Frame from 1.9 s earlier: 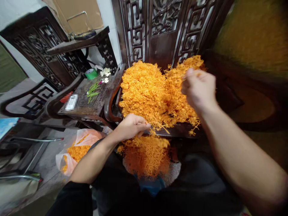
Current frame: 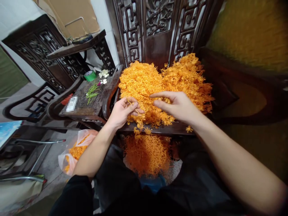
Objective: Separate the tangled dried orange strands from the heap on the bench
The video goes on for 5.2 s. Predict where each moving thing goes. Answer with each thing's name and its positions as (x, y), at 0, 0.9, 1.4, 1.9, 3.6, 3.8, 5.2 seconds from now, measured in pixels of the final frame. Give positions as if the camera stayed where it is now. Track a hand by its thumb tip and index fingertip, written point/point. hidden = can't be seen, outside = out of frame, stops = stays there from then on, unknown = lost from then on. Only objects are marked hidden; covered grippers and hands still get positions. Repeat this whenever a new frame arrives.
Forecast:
tangled orange strand sprig: (138, 118) (144, 123) (114, 106) (131, 112) (135, 113) (135, 114) (146, 133)
left hand: (140, 103)/(135, 103) (139, 110)/(133, 109) (124, 102)/(119, 100) (136, 103)/(132, 103) (141, 101)/(134, 108) unknown
right hand: (151, 103)/(149, 98) (137, 117)/(137, 109) (143, 115)/(149, 116) (143, 102)/(141, 99) (140, 112)/(142, 114) (140, 112)/(141, 114) unknown

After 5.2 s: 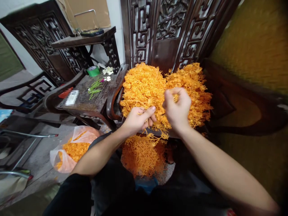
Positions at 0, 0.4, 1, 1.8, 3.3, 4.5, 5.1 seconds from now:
tangled orange strand sprig: (154, 134) (149, 120) (136, 136) (141, 146) (145, 138) (152, 137) (136, 142)
left hand: (156, 105)/(156, 121) (156, 113)/(151, 126) (153, 116)/(144, 125) (152, 147)/(146, 147) (155, 111)/(156, 118) (145, 143)/(145, 128) (143, 131)/(140, 119)

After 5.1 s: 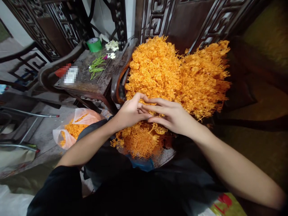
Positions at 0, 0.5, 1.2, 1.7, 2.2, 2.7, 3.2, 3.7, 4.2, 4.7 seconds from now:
tangled orange strand sprig: (144, 127) (155, 120) (156, 110) (161, 114) (159, 120) (152, 105) (153, 112) (149, 112) (145, 112) (140, 107)
left hand: (152, 116)/(149, 104) (157, 115)/(148, 120) (160, 102)/(154, 110) (167, 112)/(158, 116) (159, 114)/(155, 119) (159, 97)/(155, 99) (168, 109)/(156, 107) (157, 90)/(148, 92) (140, 78)/(133, 83) (138, 75)/(133, 82)
right hand: (150, 121)/(142, 107) (155, 110)/(153, 111) (159, 117)/(154, 101) (164, 100)/(165, 102) (199, 75)/(201, 88) (163, 99)/(157, 95) (188, 78)/(194, 88) (158, 96)/(153, 100) (160, 101)/(155, 101) (154, 114)/(154, 120)

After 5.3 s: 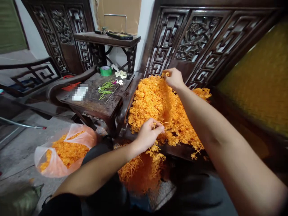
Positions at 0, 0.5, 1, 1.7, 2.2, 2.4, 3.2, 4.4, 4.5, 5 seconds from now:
tangled orange strand sprig: (156, 147) (153, 147) (156, 153) (179, 143) (170, 146) (168, 143) (171, 141) (179, 135) (180, 135) (178, 138)
right hand: (165, 77)/(163, 73) (167, 72)/(174, 62) (159, 147)/(150, 143) (179, 129)/(176, 130) (174, 136)/(172, 133) (177, 133)/(176, 131) (173, 133)/(169, 128) (184, 138)/(186, 138) (186, 139)/(186, 138) (184, 135)/(185, 136)

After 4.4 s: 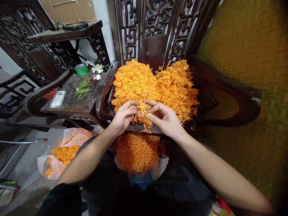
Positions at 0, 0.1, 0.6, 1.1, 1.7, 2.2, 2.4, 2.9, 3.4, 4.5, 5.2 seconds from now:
tangled orange strand sprig: (143, 114) (143, 115) (145, 117) (135, 130) (133, 132) (138, 122) (141, 122) (138, 133) (145, 153) hidden hidden
left hand: (137, 110)/(137, 105) (139, 106)/(137, 107) (144, 111)/(139, 113) (138, 112)/(131, 114) (138, 118)/(130, 119) (137, 118)/(131, 117) (142, 127)/(135, 126) (144, 128)/(138, 126) (143, 153)/(139, 153) (143, 147)/(145, 148) (149, 144)/(148, 146)
right hand: (145, 116)/(150, 115) (145, 116)/(150, 115) (146, 113)/(150, 114) (161, 103)/(164, 102) (156, 101)/(159, 100) (142, 118)/(141, 115) (149, 106)/(149, 104) (156, 119)/(158, 118) (168, 88)/(173, 83) (120, 71)/(121, 71) (178, 79)/(182, 77)

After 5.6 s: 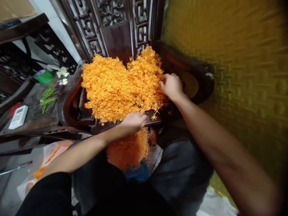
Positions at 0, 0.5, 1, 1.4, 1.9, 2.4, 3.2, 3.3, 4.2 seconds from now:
branching orange strand cluster: hidden hidden hidden (167, 88) (172, 86) (179, 82) (105, 126) (103, 133) (78, 147)
left hand: (145, 121)/(144, 121) (155, 101)/(155, 101) (153, 90)/(154, 82) (158, 98)/(159, 85) (155, 102)/(152, 94) (154, 107)/(152, 92) (100, 95)/(112, 101) (103, 105)/(114, 112) (79, 113)/(88, 125)
right hand: (158, 84)/(161, 82) (165, 101)/(161, 99) (162, 85)/(158, 84) (176, 76)/(171, 74) unknown

